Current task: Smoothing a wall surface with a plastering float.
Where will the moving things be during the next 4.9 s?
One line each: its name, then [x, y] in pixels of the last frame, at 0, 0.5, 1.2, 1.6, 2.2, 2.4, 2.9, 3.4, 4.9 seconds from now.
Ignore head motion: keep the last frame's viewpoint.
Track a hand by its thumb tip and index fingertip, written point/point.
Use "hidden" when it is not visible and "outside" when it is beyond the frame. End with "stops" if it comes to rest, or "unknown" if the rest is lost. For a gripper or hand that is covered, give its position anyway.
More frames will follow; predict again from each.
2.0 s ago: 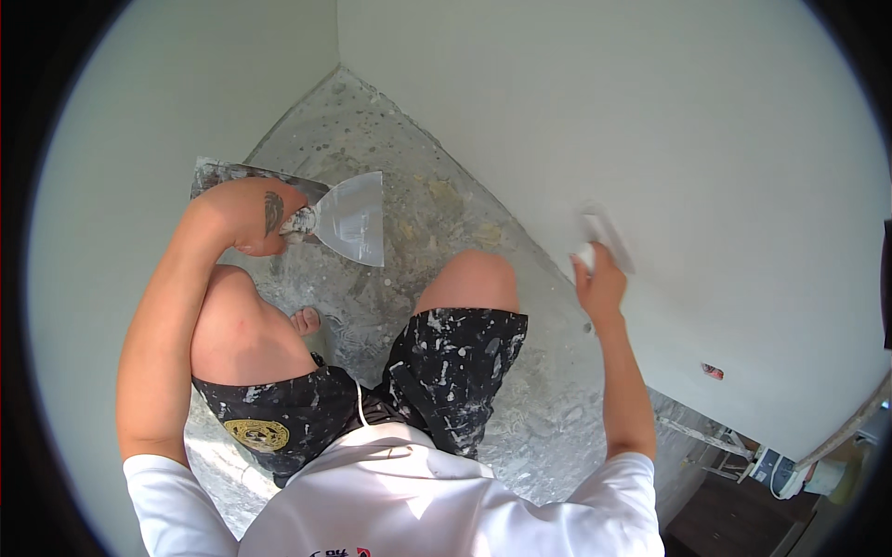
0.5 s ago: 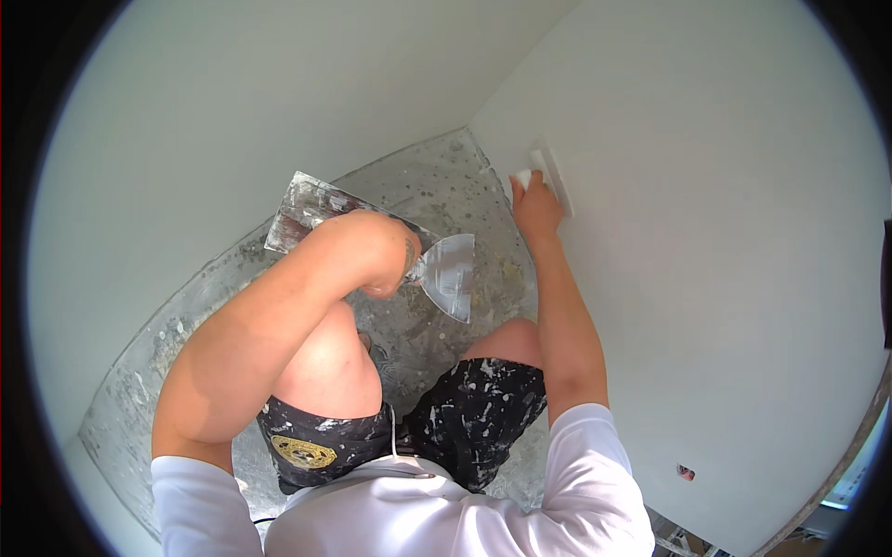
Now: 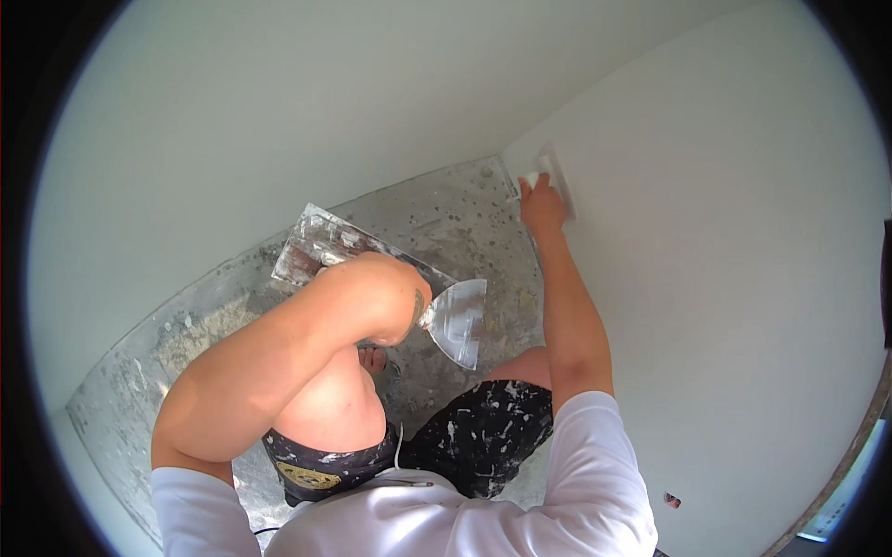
white plastic plastering float: [552, 184] [641, 105] [659, 95] [836, 284] [844, 401] [690, 274] hidden hidden outside
metal putty knife and steel trowel bunch: [413, 304] [408, 298] [418, 299] [411, 298] [412, 296] [415, 295] [450, 295] [462, 317] [410, 295]
left hand: [371, 325]/[376, 320] [358, 325]/[360, 318] [364, 311]/[376, 309] [364, 315]/[366, 302] [368, 320]/[380, 299] [375, 316]/[391, 291] [412, 303]/[427, 287] [418, 318]/[447, 312] [372, 300]/[385, 293]
right hand: [529, 185]/[546, 187] [606, 97]/[605, 103] [647, 103]/[660, 108] [813, 265]/[796, 266] [815, 388]/[800, 375] [640, 285]/[676, 276] unknown

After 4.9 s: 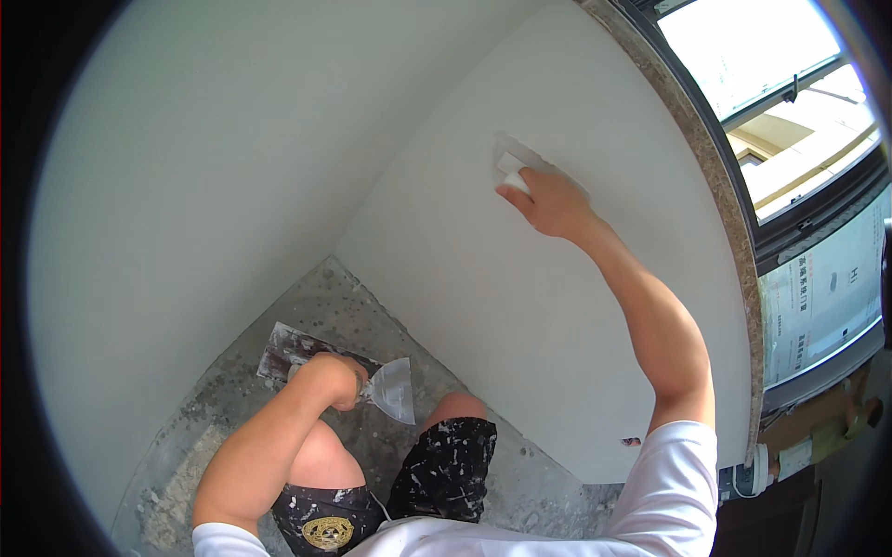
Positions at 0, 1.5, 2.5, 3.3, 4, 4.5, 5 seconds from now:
white plastic plastering float: [535, 173] [638, 403] outside outside outside [656, 528] [657, 536]
metal putty knife and steel trowel bunch: [361, 383] [331, 352] [510, 523] outside [618, 552] [634, 543] [710, 507]
left hand: [334, 402]/[334, 396] [324, 371]/[320, 350] [508, 531]/[487, 532] outside outside [636, 549]/[626, 551] [708, 520]/[702, 515]
right hand: [505, 178]/[533, 182] [616, 414]/[610, 401] outside outside outside [656, 528]/[652, 525] [656, 538]/[657, 535]

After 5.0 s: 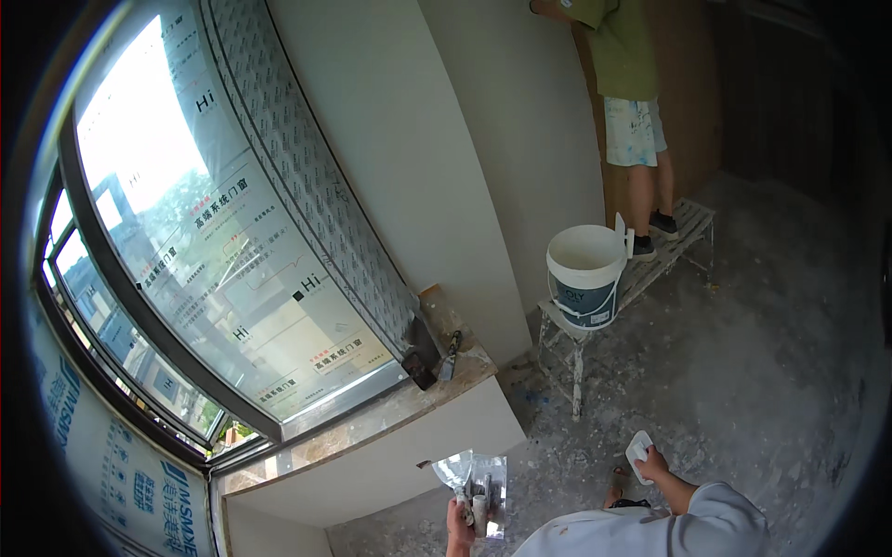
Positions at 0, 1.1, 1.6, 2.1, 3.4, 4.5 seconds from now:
white plastic plastering float: [641, 457] [565, 357] [581, 376] [556, 394] [534, 403] [520, 355]
metal putty knife and steel trowel bunch: [470, 486] [499, 456] [521, 458] [521, 465] [514, 456] [492, 442]
left hand: [459, 502]/[466, 498] [468, 474]/[485, 467] [494, 470]/[507, 476] [494, 474]/[507, 480] [485, 463]/[498, 474] [463, 456]/[484, 463]
right hand: [634, 463]/[647, 451] [575, 360]/[564, 339] [598, 351]/[566, 348] [560, 365]/[545, 374] [514, 398]/[522, 394] [531, 360]/[532, 352]

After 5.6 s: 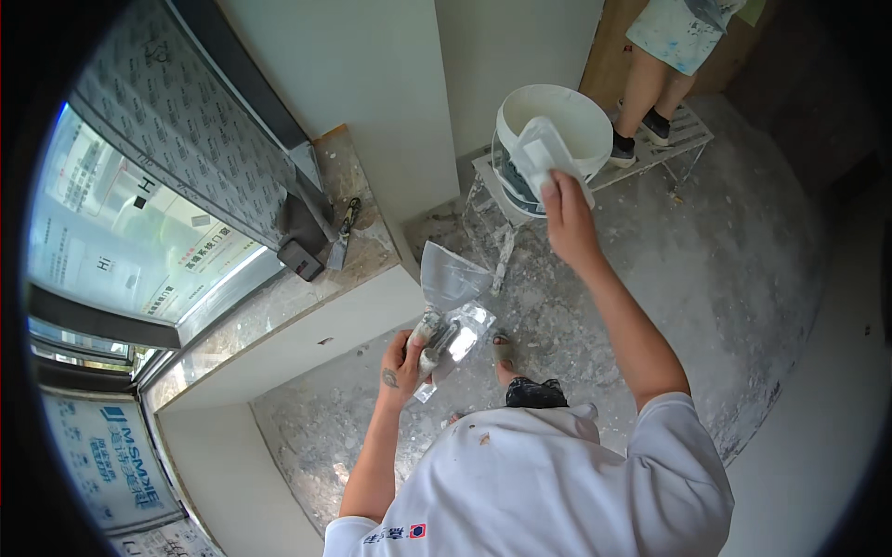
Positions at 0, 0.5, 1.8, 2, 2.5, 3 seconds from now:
white plastic plastering float: [548, 163] [589, 276] [376, 256] [374, 255] [373, 246] [377, 243]
metal putty knife and steel trowel bunch: [447, 315] [383, 410] [334, 448] [336, 451] [341, 460] [340, 461]
left hand: [420, 336]/[428, 339] [372, 425]/[381, 431] [327, 462]/[340, 463] [331, 464]/[343, 466] [334, 472]/[347, 474] [334, 472]/[347, 474]
right hand: [546, 185]/[548, 177] [589, 266]/[589, 275] [377, 236]/[381, 242] [374, 236]/[379, 242] [371, 227]/[379, 236] [408, 221]/[415, 230]

